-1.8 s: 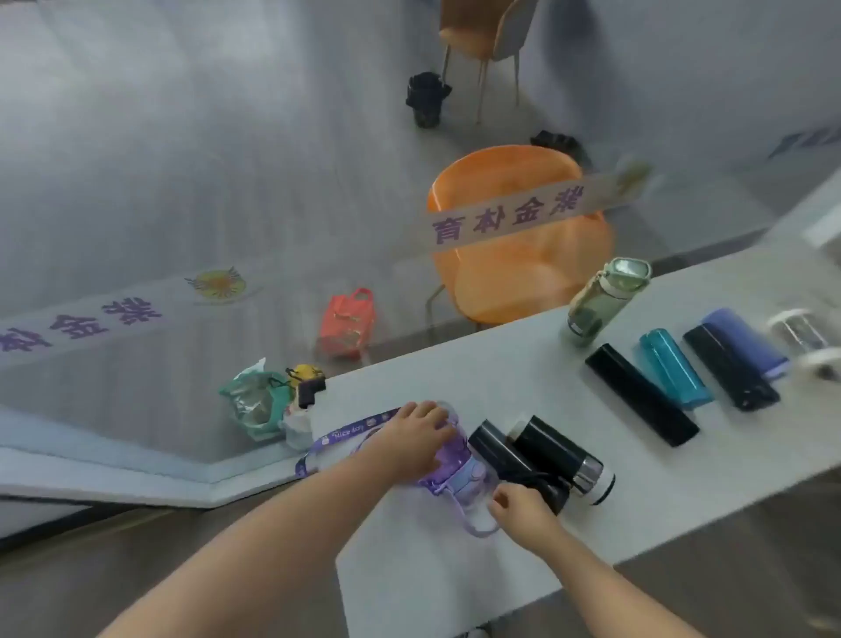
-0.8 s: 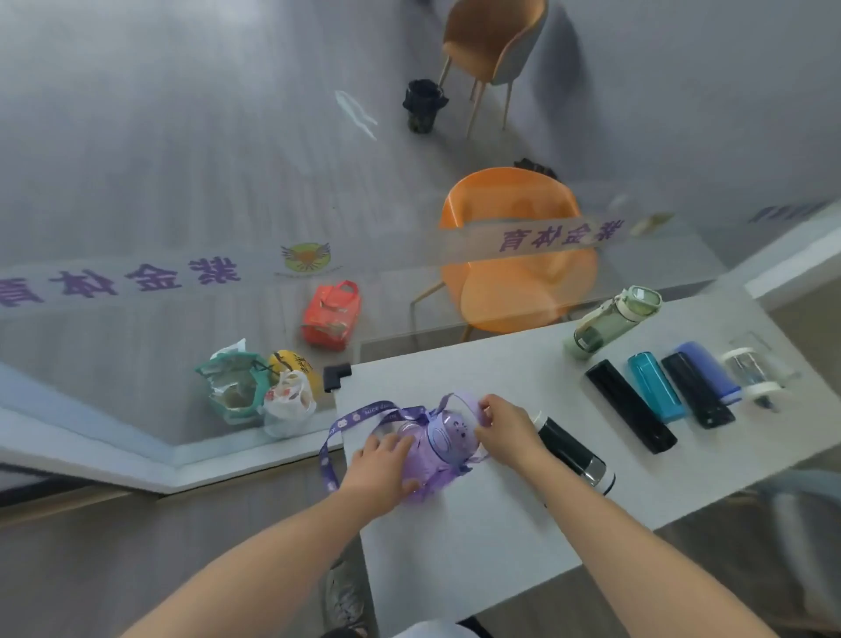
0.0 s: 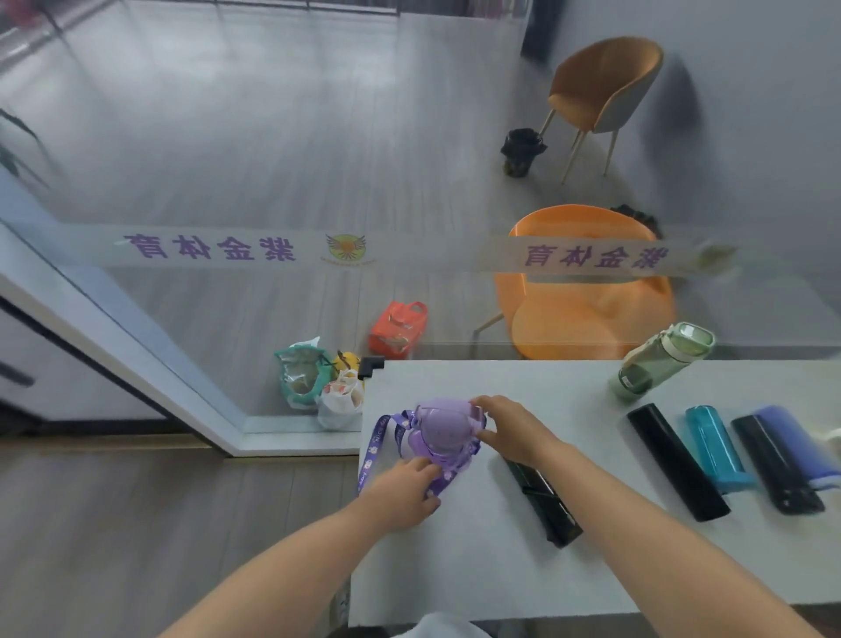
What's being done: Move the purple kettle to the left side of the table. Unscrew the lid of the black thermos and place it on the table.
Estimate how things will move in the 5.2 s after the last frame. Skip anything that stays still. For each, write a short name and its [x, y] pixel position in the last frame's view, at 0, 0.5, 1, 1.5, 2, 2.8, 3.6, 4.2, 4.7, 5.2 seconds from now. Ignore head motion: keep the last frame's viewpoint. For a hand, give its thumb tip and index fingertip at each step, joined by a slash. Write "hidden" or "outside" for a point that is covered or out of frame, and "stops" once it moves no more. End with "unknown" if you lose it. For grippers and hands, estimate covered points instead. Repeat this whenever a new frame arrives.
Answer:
dark gray bottle with black looped lid: [541, 501] [541, 501] [530, 489] [530, 482] [524, 484] [499, 490] [505, 563] [495, 521] [500, 513] [502, 521]
black thermos with silver band: [585, 490] [585, 490] [585, 490] [585, 490] [585, 490] [585, 490] [585, 490] [585, 490] [585, 490] [529, 530]
left hand: [438, 494]/[439, 470] [545, 548]/[533, 525] [551, 559]/[532, 527] [549, 543]/[533, 505] [534, 511]/[528, 486] [512, 505]/[501, 469] [476, 539]/[455, 521] [500, 517]/[487, 492] [517, 550]/[506, 519] [532, 550]/[512, 518]
right hand: [476, 431]/[470, 413] [604, 537]/[586, 515] [575, 550]/[564, 515] [560, 530]/[551, 500] [554, 495]/[543, 474] [521, 474]/[516, 468] [495, 550]/[488, 514] [505, 523]/[491, 471] [525, 539]/[507, 479] [542, 558]/[541, 506]

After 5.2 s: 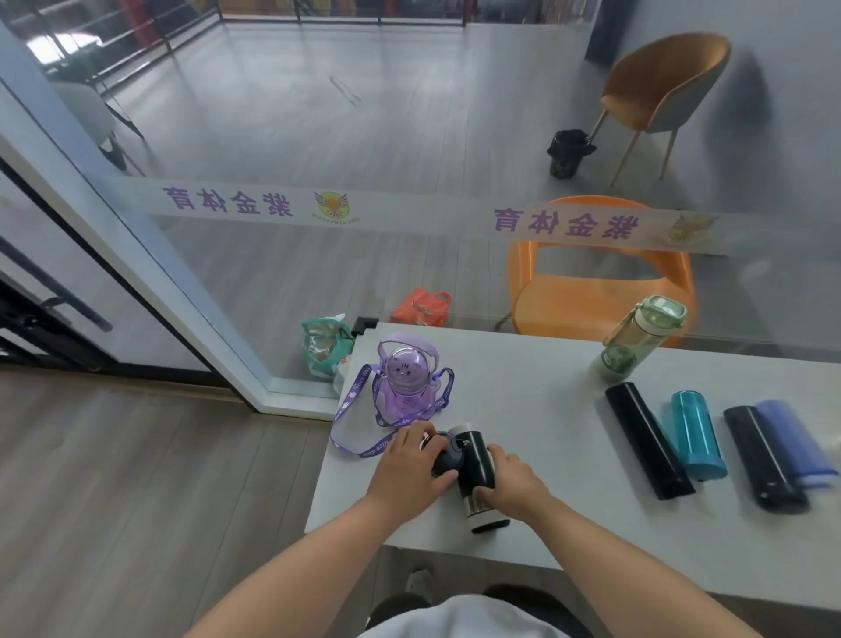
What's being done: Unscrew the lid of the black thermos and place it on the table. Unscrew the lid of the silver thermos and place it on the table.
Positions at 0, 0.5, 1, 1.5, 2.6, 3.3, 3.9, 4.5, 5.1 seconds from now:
dark gray bottle with black looped lid: [445, 458] [427, 451] [427, 465] stops
black thermos with silver band: [477, 476] [502, 475] [569, 446] [556, 440] [540, 441] stops
tall slim black thermos: [649, 441] [649, 441] [649, 441] [649, 441] [643, 435] [622, 396] [609, 400] stops
left hand: [453, 472]/[443, 445] [491, 480]/[485, 461] [550, 481]/[547, 461] [547, 433]/[544, 418] [684, 492]/[660, 464] [646, 400]/[636, 386] [715, 446]/[712, 428] [713, 465]/[702, 445] [723, 448]/[707, 429]
right hand: [473, 492]/[486, 451] [505, 524]/[510, 471] [567, 460]/[560, 408] [563, 466]/[547, 403] [682, 491]/[671, 447] [662, 394]/[643, 383] [729, 437]/[719, 428] [724, 464]/[720, 428] [736, 452]/[719, 435]

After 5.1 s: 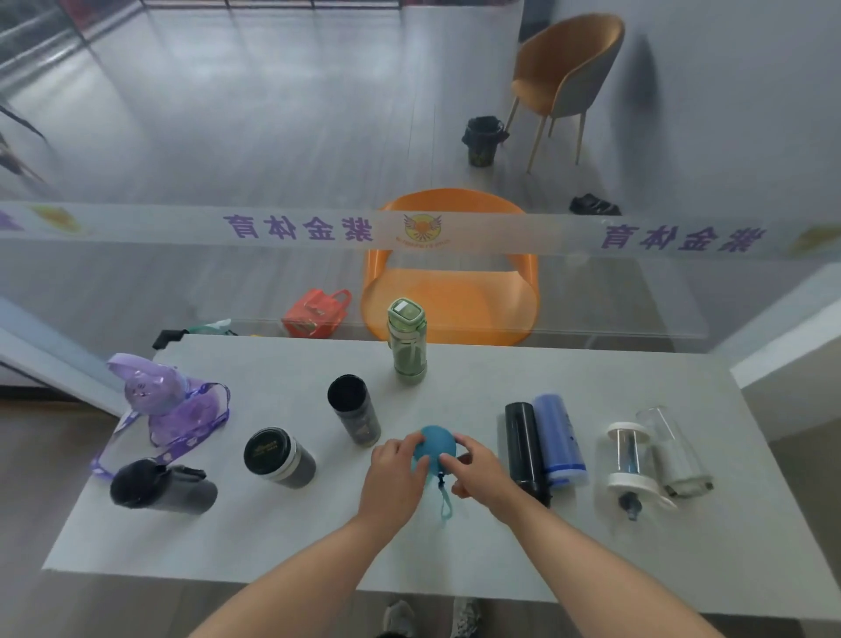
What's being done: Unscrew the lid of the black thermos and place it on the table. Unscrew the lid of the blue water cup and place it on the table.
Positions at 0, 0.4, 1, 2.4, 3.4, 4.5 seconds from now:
teal water bottle: [435, 451] [423, 447] [414, 456] stops
glossy black thermos with wide lid: [526, 451] [526, 451] [527, 454] [490, 430] [483, 438] [483, 438]
periwinkle blue thermos: [559, 439] [559, 439] [559, 439] [559, 439] [554, 433] [557, 407]
left hand: [426, 455]/[421, 435] [424, 468]/[424, 451] [528, 506]/[519, 477] [495, 440]/[486, 419] [567, 471]/[551, 452] [613, 474]/[615, 465]
right hand: [443, 458]/[445, 440] [460, 459]/[462, 451] [553, 511]/[551, 488] [512, 434]/[513, 425] [571, 473]/[575, 439] [692, 501]/[687, 514]

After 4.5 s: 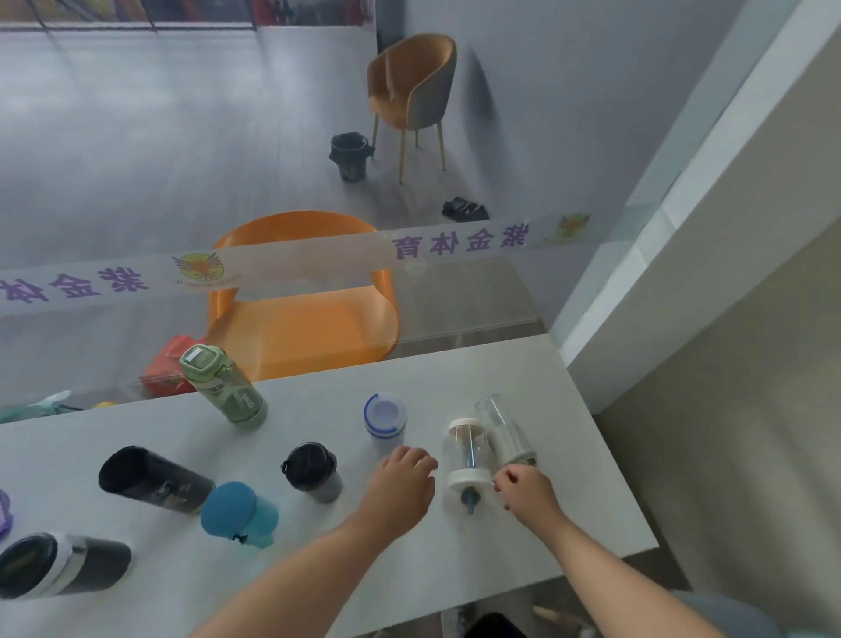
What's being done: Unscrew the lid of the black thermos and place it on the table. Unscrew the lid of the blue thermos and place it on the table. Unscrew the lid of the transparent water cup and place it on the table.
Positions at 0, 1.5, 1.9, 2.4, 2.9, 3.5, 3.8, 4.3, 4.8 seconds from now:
clear cup with white lid and base: [468, 458] [451, 465] stops
clear glass bottle with metal lid: [506, 431] [506, 431] [506, 431] [506, 431] [506, 430] [541, 420] [532, 404] [530, 403] [534, 427]
left hand: [429, 480]/[434, 469] [447, 467]/[434, 448] [437, 503]/[434, 474] [513, 484]/[521, 463] [499, 473]/[502, 446] [530, 412]/[515, 404] [520, 409]/[511, 389] [508, 421]/[499, 401] [429, 475]/[424, 453]
right hand: [504, 485]/[500, 499] [473, 473]/[473, 458] [475, 473]/[472, 462] [539, 443]/[528, 433] [529, 471]/[517, 440] [548, 422]/[538, 412] [535, 399]/[534, 393] [541, 411]/[536, 391] [463, 444]/[454, 414]

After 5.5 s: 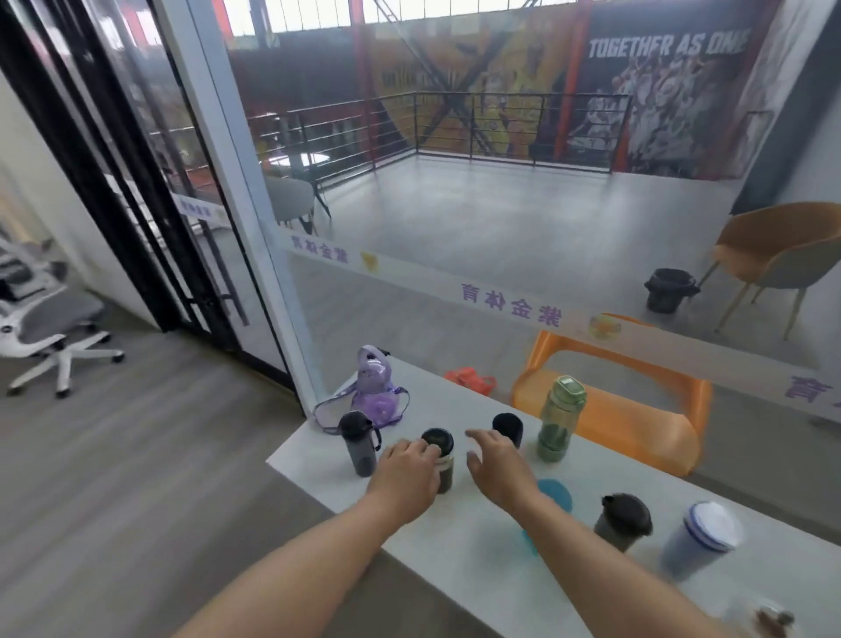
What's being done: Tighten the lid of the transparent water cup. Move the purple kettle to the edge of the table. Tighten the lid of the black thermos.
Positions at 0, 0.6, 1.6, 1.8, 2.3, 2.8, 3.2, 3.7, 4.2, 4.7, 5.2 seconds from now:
purple kettle with strap: [374, 392] [374, 392] [386, 387] [396, 373] [398, 356] stops
dark gray bottle with black looped lid: [359, 442] [359, 442] [359, 442] [359, 442] [359, 442] [359, 442] [359, 442] [365, 438] [398, 399] [433, 360] [432, 351]
left hand: [434, 467]/[435, 453] [342, 377]/[345, 365] [372, 370]/[377, 357] [382, 355]/[384, 346] [391, 337]/[390, 331] [388, 345]/[388, 333] [365, 360]/[369, 358] [335, 419]/[359, 403] [383, 391]/[399, 377] [423, 361]/[434, 346] [423, 358]/[437, 340]
right hand: [470, 451]/[468, 429] [386, 382]/[391, 361] [375, 365]/[388, 351] [385, 356]/[397, 349] [394, 343]/[404, 334] [393, 343]/[409, 336] [383, 364]/[398, 364] [342, 431]/[364, 409] [384, 399]/[398, 384] [424, 358]/[439, 350] [425, 358]/[447, 344]

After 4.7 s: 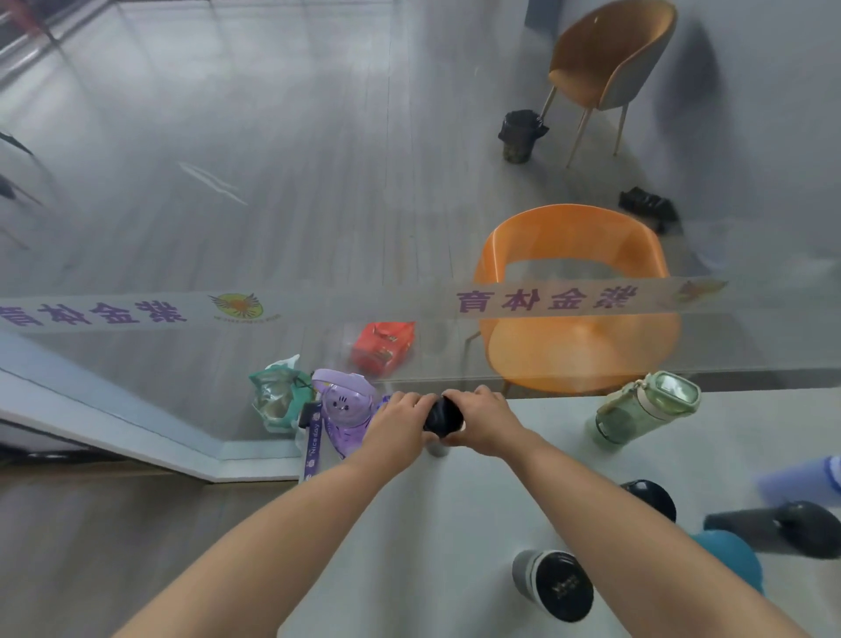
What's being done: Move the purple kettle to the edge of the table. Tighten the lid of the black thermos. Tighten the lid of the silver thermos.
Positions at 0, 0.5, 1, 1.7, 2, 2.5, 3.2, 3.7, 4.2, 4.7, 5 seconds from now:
black thermos with silver band: [553, 583] [553, 583] [553, 583] [529, 520] [522, 446] [516, 421] [541, 442] [556, 449] [591, 435] [644, 439] [644, 439]
tall slim black thermos: [647, 501] [647, 501] [647, 501] [647, 501] [647, 501] [647, 501] [647, 501] [609, 500] [583, 426] [587, 420] [606, 421]
left hand: [434, 437]/[434, 399] [430, 430]/[432, 387] [440, 471]/[443, 471] [453, 465]/[461, 450] [458, 430]/[453, 386] [449, 427]/[451, 388] [516, 425]/[522, 393] [515, 427]/[526, 407] [512, 428]/[525, 406] [547, 424]/[548, 387] [614, 422]/[614, 364]
right hand: [438, 436]/[443, 401] [437, 431]/[445, 382] [513, 506]/[522, 479] [528, 525]/[517, 480] [517, 453]/[503, 410] [507, 429]/[492, 390] [582, 474]/[582, 427] [627, 514]/[610, 466] [594, 433]/[579, 392] [588, 424]/[578, 366] [648, 403]/[639, 344]

